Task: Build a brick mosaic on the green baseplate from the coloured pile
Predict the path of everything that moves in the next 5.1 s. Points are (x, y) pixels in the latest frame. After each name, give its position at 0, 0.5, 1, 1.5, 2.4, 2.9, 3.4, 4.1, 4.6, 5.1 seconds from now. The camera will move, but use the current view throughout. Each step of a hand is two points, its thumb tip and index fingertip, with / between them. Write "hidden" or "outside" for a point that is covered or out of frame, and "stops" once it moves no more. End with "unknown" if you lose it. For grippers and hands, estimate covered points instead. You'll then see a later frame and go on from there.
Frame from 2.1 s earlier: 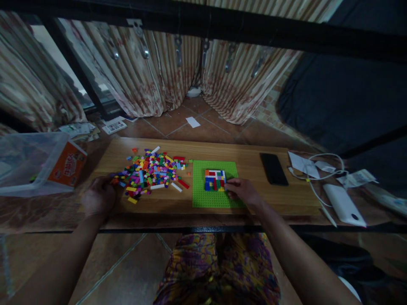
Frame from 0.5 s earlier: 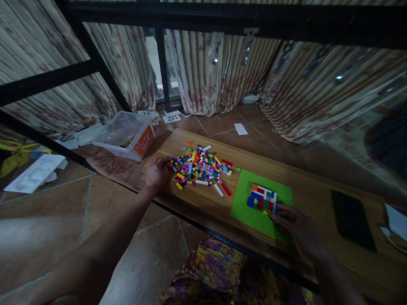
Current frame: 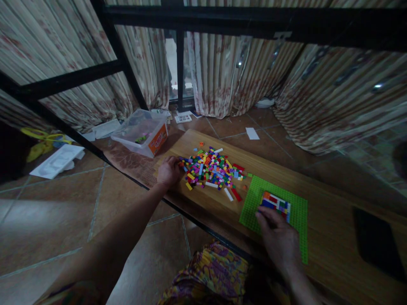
left hand: (176, 164)/(181, 162) (178, 165)/(182, 164) (186, 169)/(187, 169) (184, 168)/(185, 166) stops
right hand: (258, 214)/(257, 210) (236, 205)/(232, 201) (202, 179)/(199, 177) (190, 164)/(188, 166) (285, 222)/(278, 218) (283, 223)/(276, 220) (294, 223)/(294, 217) (287, 216)/(288, 213) (295, 219)/(294, 214) (241, 194)/(236, 190)

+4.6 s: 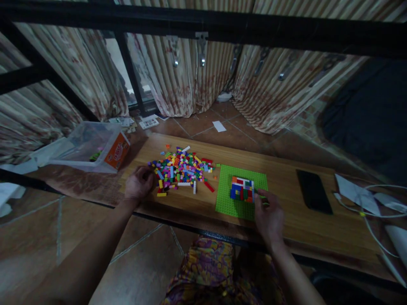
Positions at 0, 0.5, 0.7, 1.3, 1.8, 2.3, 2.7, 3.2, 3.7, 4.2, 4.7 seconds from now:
right hand: (256, 194)/(257, 190) (211, 186)/(208, 184) (206, 182)/(202, 176) (198, 182)/(195, 179) (160, 199)/(157, 200) (187, 188)/(183, 187) (175, 166)/(177, 163) (185, 178)/(182, 177) (192, 171)/(190, 168) (188, 173)/(185, 173) (184, 171)/(182, 168)

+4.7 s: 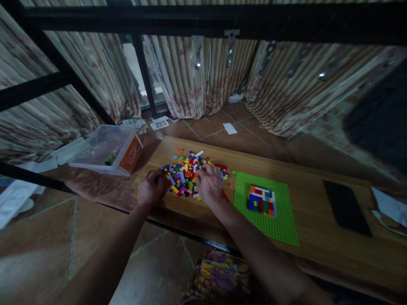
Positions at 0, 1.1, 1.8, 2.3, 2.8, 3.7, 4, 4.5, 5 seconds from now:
narrow orange brick: (196, 175) (243, 203) (215, 191) hidden hidden hidden hidden hidden hidden
square orange brick: (188, 174) (188, 174) (188, 174) (190, 173) (205, 190) (275, 232) (269, 229) (266, 216) (255, 203)
left hand: (161, 178)/(164, 178) (161, 177)/(162, 176) (161, 178)/(163, 178) (161, 178)/(164, 178) (160, 178)/(163, 178) (202, 200)/(203, 191) (267, 236)/(276, 226) (263, 221)/(265, 215) (258, 203)/(249, 201)
right hand: (199, 177)/(196, 174) (243, 206)/(238, 202) (216, 193)/(212, 189) (190, 177)/(188, 174) (203, 193)/(202, 188) (284, 236)/(271, 236) (285, 235)/(270, 241) (282, 223)/(269, 229) (293, 230)/(278, 229)

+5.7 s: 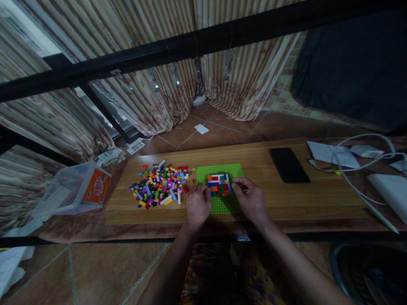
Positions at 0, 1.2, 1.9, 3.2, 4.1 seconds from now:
left hand: (207, 190)/(210, 192) (208, 189)/(211, 193) (184, 197)/(188, 197) (170, 207)/(172, 201) (179, 183)/(183, 182)
right hand: (233, 184)/(231, 182) (218, 185)/(223, 174) (213, 187)/(222, 175) (247, 187)/(245, 185) (247, 185)/(244, 185)

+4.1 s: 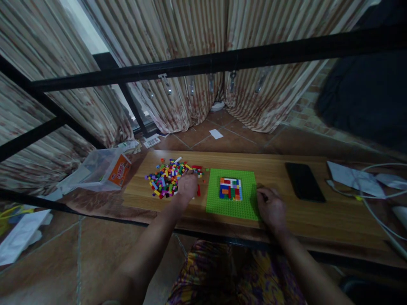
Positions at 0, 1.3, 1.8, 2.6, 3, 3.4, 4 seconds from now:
small purple brick: hidden hidden hidden (219, 186) (220, 188) (219, 187) (211, 202)
left hand: (192, 180)/(195, 180) (193, 180)/(195, 180) (192, 180)/(195, 178) (220, 190)/(220, 188) (220, 187)/(221, 188) (220, 189)/(221, 191) (215, 202)/(217, 203)

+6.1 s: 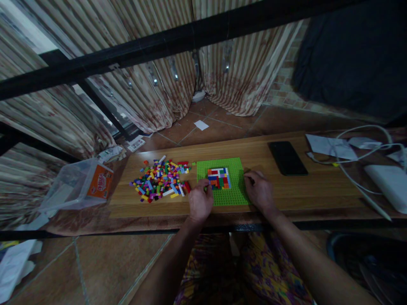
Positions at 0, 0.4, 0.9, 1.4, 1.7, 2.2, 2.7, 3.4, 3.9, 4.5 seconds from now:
small dark blue brick: hidden hidden hidden hidden hidden (180, 186) (210, 186) (209, 183) (208, 182) hidden
left hand: (208, 186)/(210, 182) (214, 183)/(208, 177) (215, 184)/(209, 178) (177, 188)/(180, 186) (174, 189)/(178, 186) (180, 186)/(182, 185) (211, 188)/(215, 186) (210, 188)/(211, 180) (212, 183)/(208, 179) (213, 184)/(210, 180)

